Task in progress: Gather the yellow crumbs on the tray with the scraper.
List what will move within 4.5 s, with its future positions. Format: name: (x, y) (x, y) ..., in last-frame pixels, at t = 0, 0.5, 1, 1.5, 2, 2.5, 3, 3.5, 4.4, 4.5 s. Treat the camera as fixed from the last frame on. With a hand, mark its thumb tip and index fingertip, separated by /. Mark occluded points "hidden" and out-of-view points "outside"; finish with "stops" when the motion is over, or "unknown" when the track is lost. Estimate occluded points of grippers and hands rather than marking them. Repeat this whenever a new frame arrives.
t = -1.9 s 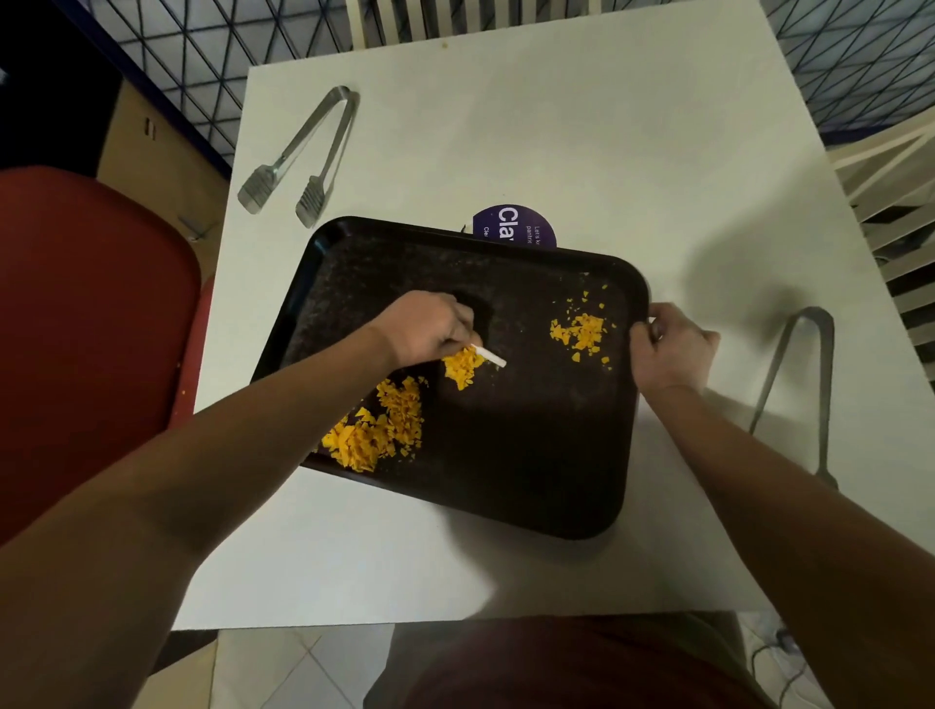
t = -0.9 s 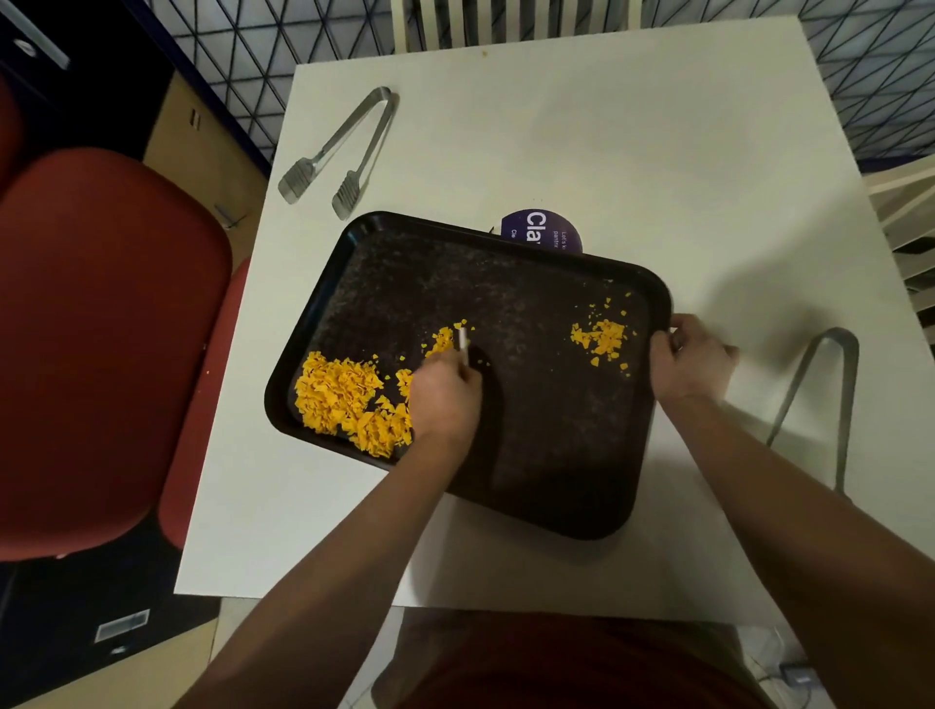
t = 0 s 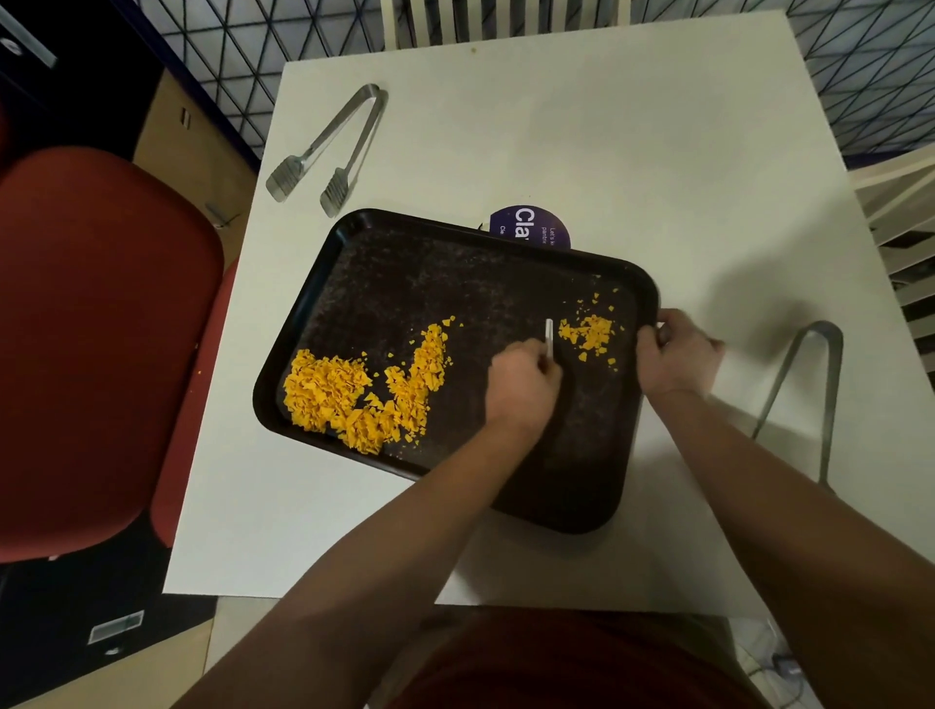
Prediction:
small white scraper: (549, 338) (464, 345) (448, 279) (427, 368) (504, 362) (420, 345) (501, 362) (529, 360) (496, 376) (442, 365)
yellow crumbs: (365, 398) (363, 397) (392, 401) (377, 406) (357, 398) (336, 396) (351, 399) stops
left hand: (551, 362)/(550, 355) (470, 363)/(468, 359) (431, 285)/(439, 276) (402, 347)/(415, 349) (494, 382)/(492, 375) (420, 373)/(414, 366) (491, 385)/(487, 376) (520, 393)/(518, 383) (481, 412)/(479, 405) (439, 393)/(434, 385)

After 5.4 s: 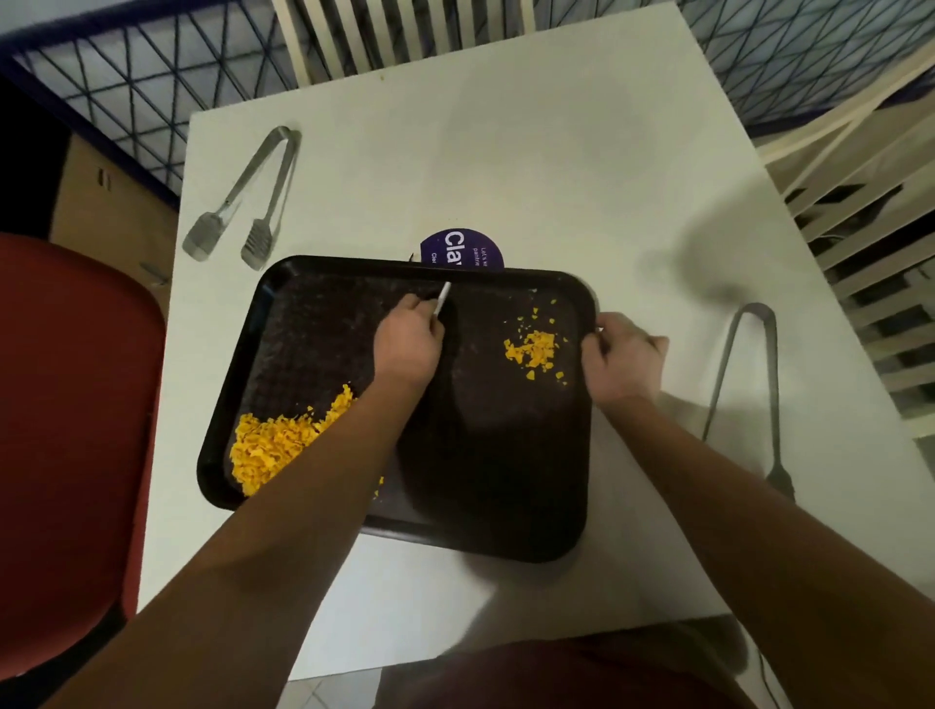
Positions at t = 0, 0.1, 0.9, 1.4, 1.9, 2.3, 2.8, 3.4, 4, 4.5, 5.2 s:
small white scraper: (441, 298) (479, 297) (549, 308) (514, 293) (542, 336) (541, 297) (543, 342) (529, 327) (549, 367) (559, 302) (533, 292)
left hand: (436, 315)/(435, 296) (466, 312)/(467, 290) (531, 309)/(545, 289) (495, 297)/(505, 280) (520, 336)/(534, 323) (517, 306)/(530, 288) (512, 337)/(533, 313) (505, 332)/(517, 308) (525, 358)/(544, 339) (532, 305)/(550, 286) (515, 304)/(533, 283)

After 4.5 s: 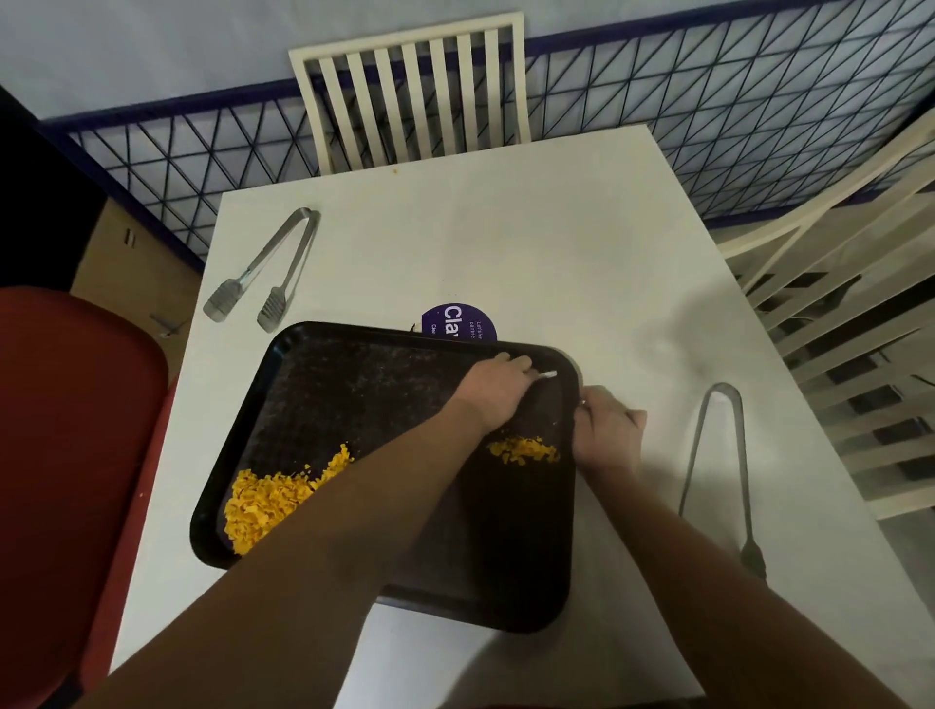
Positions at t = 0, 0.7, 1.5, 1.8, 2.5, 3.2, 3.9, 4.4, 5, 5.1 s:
small white scraper: (545, 376) (521, 365) (553, 407) (556, 471) (556, 464) (550, 459) (524, 426) (555, 422) (465, 370) (464, 370)
left hand: (520, 378)/(537, 361) (505, 376)/(522, 357) (530, 411)/(548, 386) (549, 491)/(554, 463) (552, 487)/(549, 481) (548, 481)/(545, 470) (518, 448)/(515, 428) (551, 448)/(549, 437) (448, 380)/(460, 362) (448, 377)/(463, 357)

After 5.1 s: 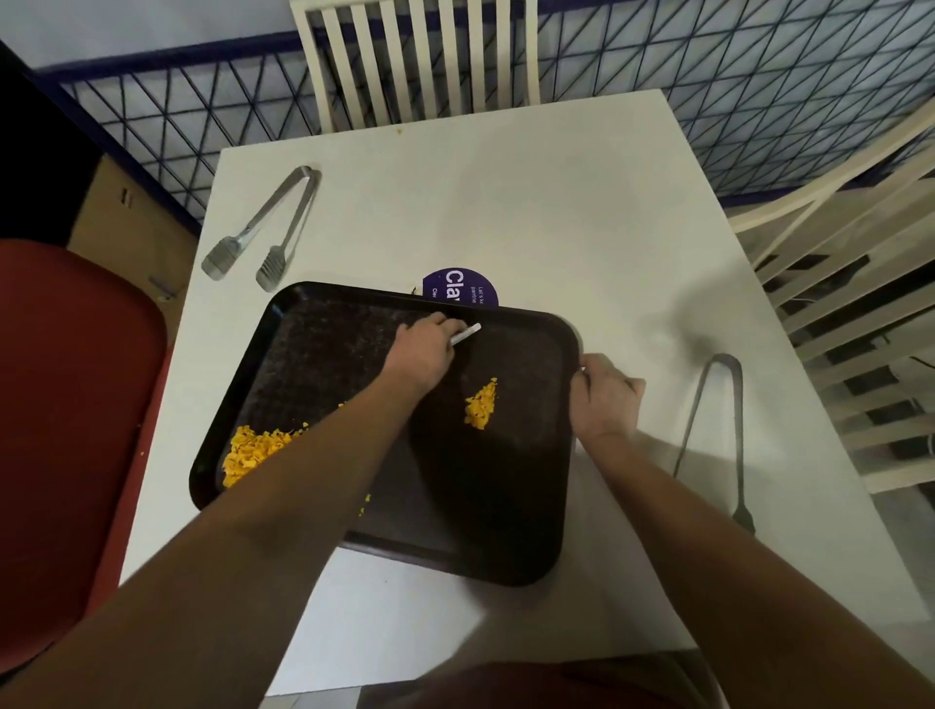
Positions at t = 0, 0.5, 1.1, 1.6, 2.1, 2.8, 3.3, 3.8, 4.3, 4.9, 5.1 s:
small white scraper: (465, 335) (489, 386) (538, 405) (451, 395) (468, 369) (489, 386) (421, 353) (414, 387) (417, 399) (440, 381) (439, 410)
yellow crumbs: (256, 449) (256, 449) (256, 449) (256, 449) (256, 449) (256, 449) (256, 449) (149, 537) (67, 557) (139, 536) (118, 543)
left hand: (448, 340)/(464, 321) (464, 379)/(490, 374) (528, 426)/(531, 401) (458, 427)/(458, 403) (466, 389)/(466, 372) (476, 402)/(480, 382) (399, 359)/(407, 352) (385, 376)/(412, 369) (392, 390)/(415, 388) (419, 368)/(441, 366) (419, 390)/(440, 391)
right hand: (586, 369)/(578, 367) (588, 368)/(580, 365) (588, 370)/(580, 367) (587, 368)/(581, 364) (588, 371)/(580, 364) (586, 371)/(580, 364) (587, 367)/(581, 362) (576, 404)/(585, 391) (554, 531)/(578, 503) (537, 563)/(575, 514) (536, 562)/(575, 513)

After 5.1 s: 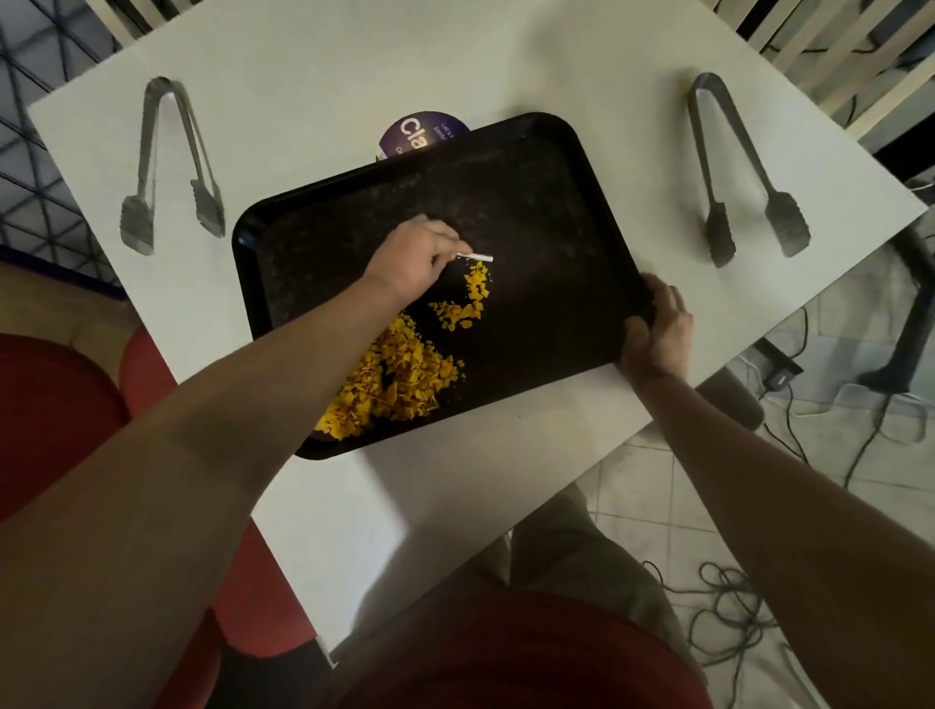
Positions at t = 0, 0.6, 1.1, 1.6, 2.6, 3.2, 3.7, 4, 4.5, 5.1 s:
small white scraper: (475, 257) (510, 286) (461, 304) (488, 272) (493, 250) (444, 287) (431, 304) (398, 327) (374, 316) (406, 321)
yellow crumbs: (392, 376) (356, 387) (378, 419) (484, 346) (563, 295) (540, 331) (520, 349) (479, 363) (471, 372) (512, 361)
left hand: (448, 246)/(466, 240) (485, 336)/(494, 303) (464, 332)/(453, 315) (500, 293)/(485, 285) (507, 270)/(493, 269) (463, 303)/(450, 305) (438, 317)/(426, 316) (408, 348)/(396, 346) (383, 329)/(374, 332) (428, 329)/(418, 337)
right hand: (637, 326)/(643, 276) (637, 322)/(646, 275) (651, 253)/(638, 240) (601, 192)/(593, 186) (599, 187)/(592, 184) stops

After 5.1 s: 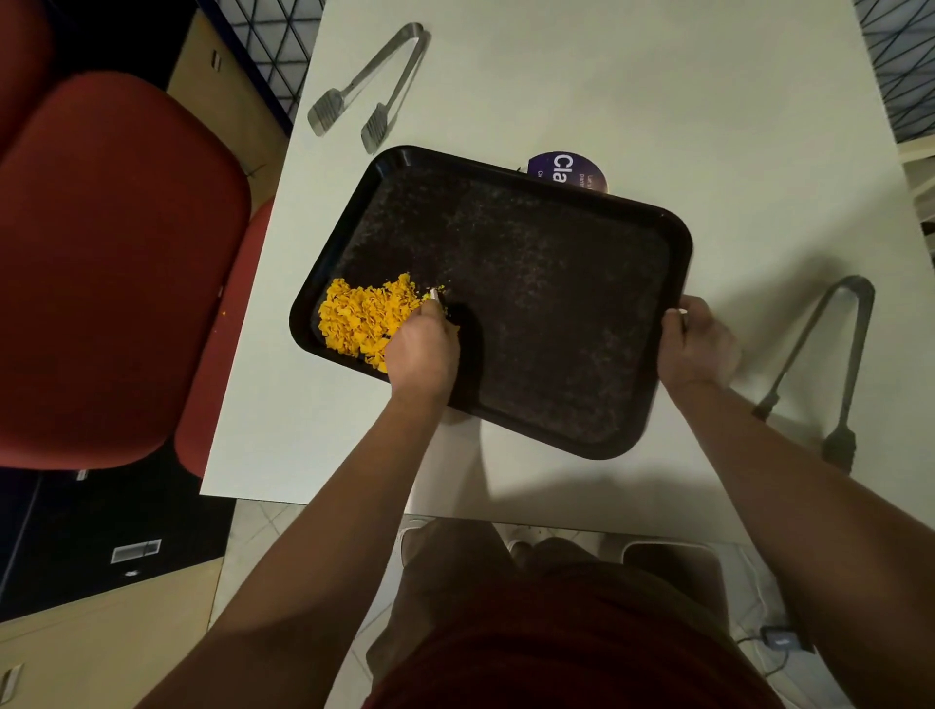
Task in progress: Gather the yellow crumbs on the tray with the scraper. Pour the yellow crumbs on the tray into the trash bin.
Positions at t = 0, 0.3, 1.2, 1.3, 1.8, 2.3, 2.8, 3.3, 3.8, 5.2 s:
dark brown plastic tray: (498, 295) (498, 295) (504, 299) (500, 302) (507, 314) (508, 337) (498, 348) (521, 434) (708, 658) outside
small white scraper: (434, 297) (492, 301) (389, 321) (378, 348) (368, 371) (329, 346) (302, 313) (313, 325) (538, 459) (663, 607)
yellow crumbs: (374, 319) (382, 326) (389, 320) (389, 322) (385, 325) (378, 297) (364, 264) (408, 298) (675, 489) (715, 664)
left hand: (444, 314)/(437, 316) (492, 314)/(484, 314) (377, 345)/(376, 345) (374, 367)/(376, 368) (371, 385)/(378, 382) (336, 361)/(345, 357) (295, 325)/(309, 324) (303, 331)/(326, 326) (522, 494)/(531, 470) (653, 610)/(645, 608)
right hand: (678, 305)/(682, 303) (678, 305)/(680, 301) (637, 226)/(651, 193) (616, 221)/(622, 186) (611, 227)/(625, 218) (622, 278)/(637, 294) (651, 345)/(662, 326) (697, 515)/(706, 533) outside outside

